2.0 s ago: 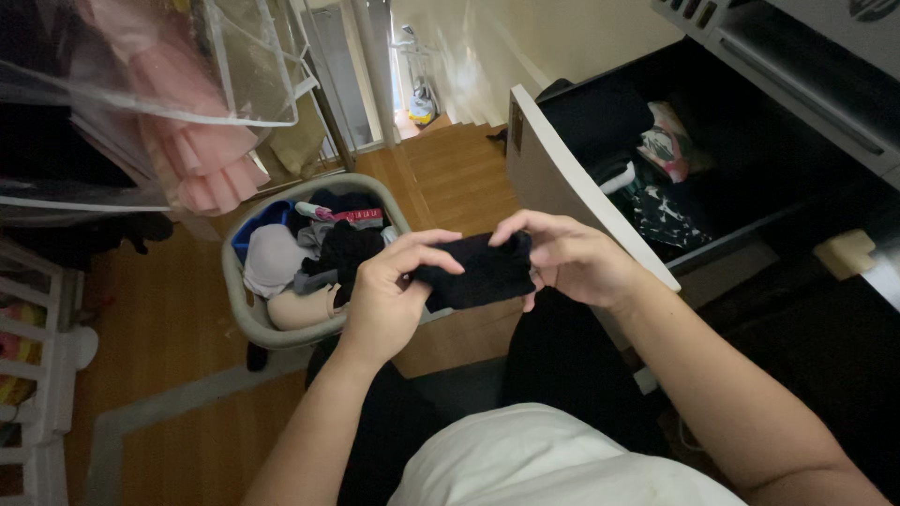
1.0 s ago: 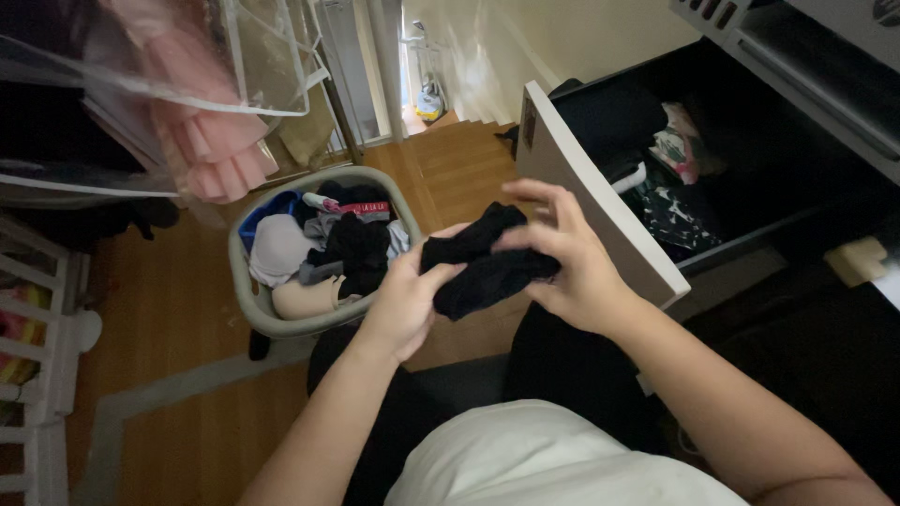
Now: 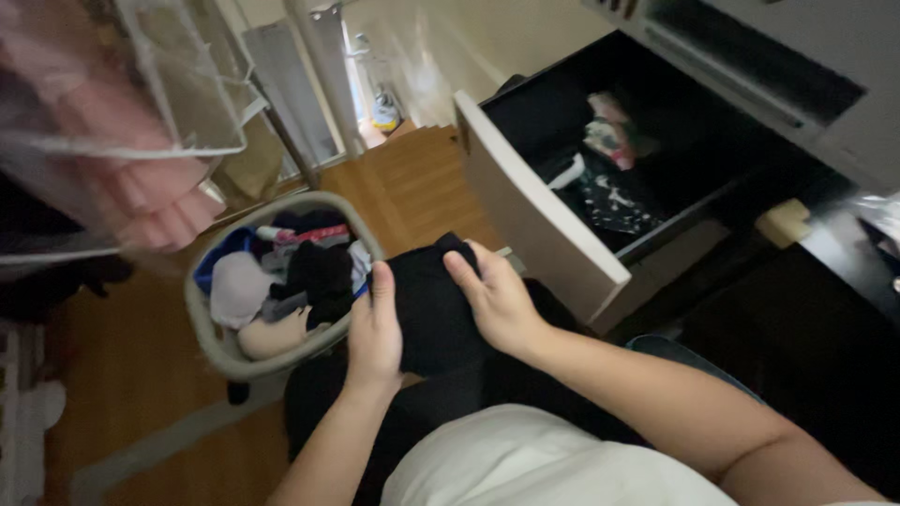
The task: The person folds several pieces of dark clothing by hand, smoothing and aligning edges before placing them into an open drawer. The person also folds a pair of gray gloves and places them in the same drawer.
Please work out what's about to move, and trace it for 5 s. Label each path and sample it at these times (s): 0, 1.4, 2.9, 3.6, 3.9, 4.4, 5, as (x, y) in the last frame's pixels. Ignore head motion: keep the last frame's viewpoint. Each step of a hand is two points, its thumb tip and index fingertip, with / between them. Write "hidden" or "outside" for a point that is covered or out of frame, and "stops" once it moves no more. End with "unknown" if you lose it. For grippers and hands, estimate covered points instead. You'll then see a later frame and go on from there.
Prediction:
black folded garment: (433, 306) (577, 234) (597, 222) stops
gray fingerless glove: (285, 304) (285, 304) (285, 304) (247, 294) (284, 265) (418, 282) (443, 280)
left hand: (378, 263)/(397, 257) (551, 219)/(543, 173) (304, 330)/(296, 320) (255, 292)/(245, 283) (276, 256)/(257, 234) (402, 268)/(403, 248) (427, 269)/(426, 240)
right hand: (445, 256)/(443, 270) (594, 240)/(591, 198) (368, 307)/(375, 301) (395, 321)/(397, 318) (373, 293)/(374, 277) (421, 268)/(420, 262) (640, 143)/(662, 112)

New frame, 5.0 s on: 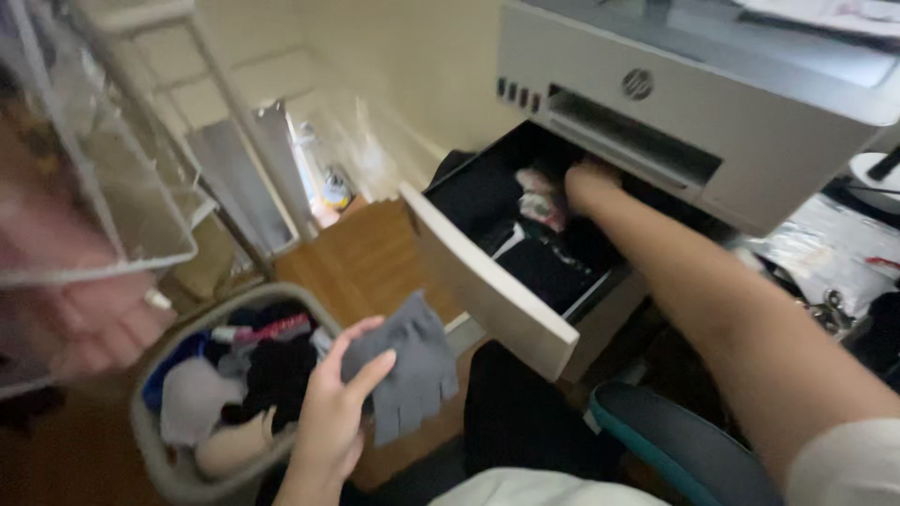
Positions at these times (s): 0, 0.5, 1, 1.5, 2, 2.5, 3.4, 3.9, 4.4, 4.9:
gray fingerless glove: (404, 368) (428, 331) (524, 241) (519, 252) (522, 254) (526, 246) (531, 283) (517, 271) hidden hidden
stack of gray gloves: hidden hidden hidden hidden (522, 169) (510, 187) (479, 211) (452, 231) (441, 243) (451, 236)
small black cloth: hidden hidden hidden hidden (543, 200) (518, 145) (543, 178) (506, 201) (490, 211) (500, 212)
left hand: (387, 361)/(382, 330) (410, 329)/(400, 292) (511, 240)/(499, 202) (515, 247)/(504, 212) (516, 247)/(527, 236) (519, 200)/(532, 216) (515, 236)/(494, 223) (493, 248)/(485, 239) (479, 252)/(467, 236) (486, 244)/(474, 234)
right hand: (562, 202)/(574, 174) (553, 164)/(549, 136) (552, 157)/(554, 135) (556, 142)/(565, 132) (557, 168)/(560, 155) (561, 193)/(552, 144) (508, 233)/(546, 175) (550, 179)/(527, 210) (516, 227)/(550, 190) (504, 237)/(507, 199)

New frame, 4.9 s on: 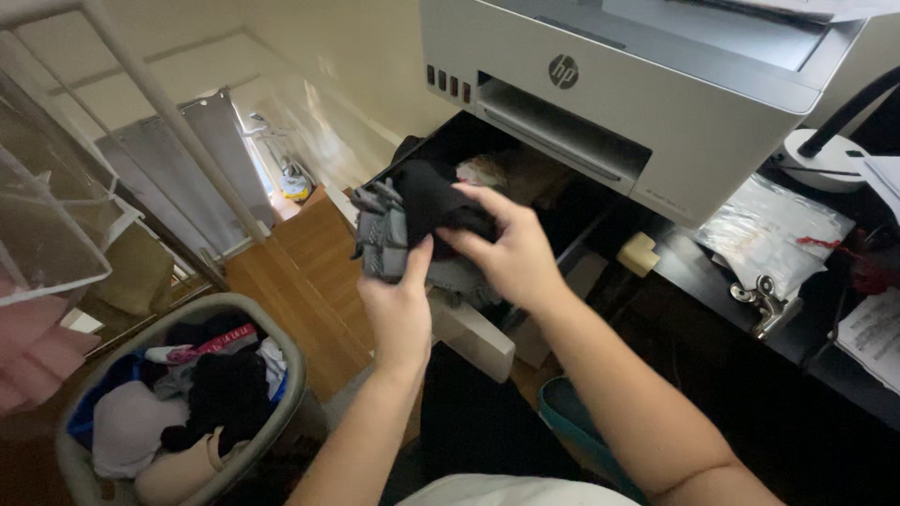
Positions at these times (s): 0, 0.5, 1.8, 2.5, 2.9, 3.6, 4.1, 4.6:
stack of gray gloves: (388, 233) (415, 244) (328, 261) (376, 270) (400, 266) (376, 306) (377, 301) (391, 312)
small black cloth: (439, 205) (449, 199) (494, 179) hidden hidden hidden hidden hidden
left hand: (425, 241)/(415, 230) (427, 234)/(419, 221) (250, 256)/(283, 227) (324, 251)/(354, 235) (368, 251)/(382, 231) (301, 306)/(296, 278) (316, 273)/(294, 204) (340, 255)/(350, 180)
right hand: (442, 233)/(444, 191) (473, 208)/(474, 188) (492, 205)/(497, 173) (421, 286)/(421, 237) (413, 243)/(392, 234) (419, 260)/(395, 267) (417, 262)/(386, 271) (417, 271)/(385, 279)

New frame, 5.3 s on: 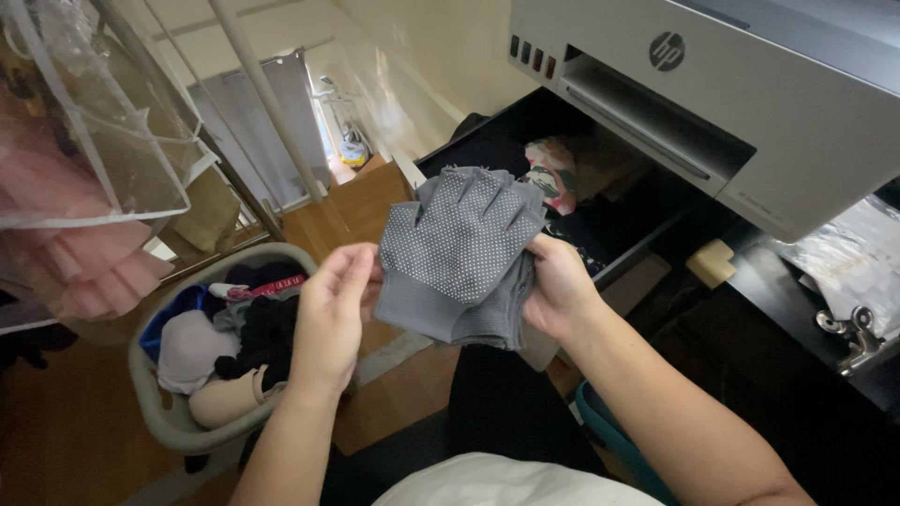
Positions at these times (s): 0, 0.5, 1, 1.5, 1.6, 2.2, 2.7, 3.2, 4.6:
stack of gray gloves: (461, 256) (461, 257) (481, 249) (476, 254) (474, 253) (475, 235) (480, 237) (480, 253) hidden
left hand: (373, 256)/(385, 249) (404, 178)/(420, 169) (460, 259)/(459, 234) (448, 248)/(428, 199) (441, 251)/(423, 195) (513, 307)/(500, 281) (521, 331)/(514, 306) (446, 243)/(470, 240) (586, 136)/(578, 134)
right hand: (516, 223)/(479, 225) (493, 240)/(463, 240) (519, 220)/(486, 219) (509, 223)/(476, 221) (514, 223)/(477, 219) (518, 213)/(484, 212) (528, 205)/(490, 205) (526, 203)/(487, 202) (696, 155)/(677, 164)

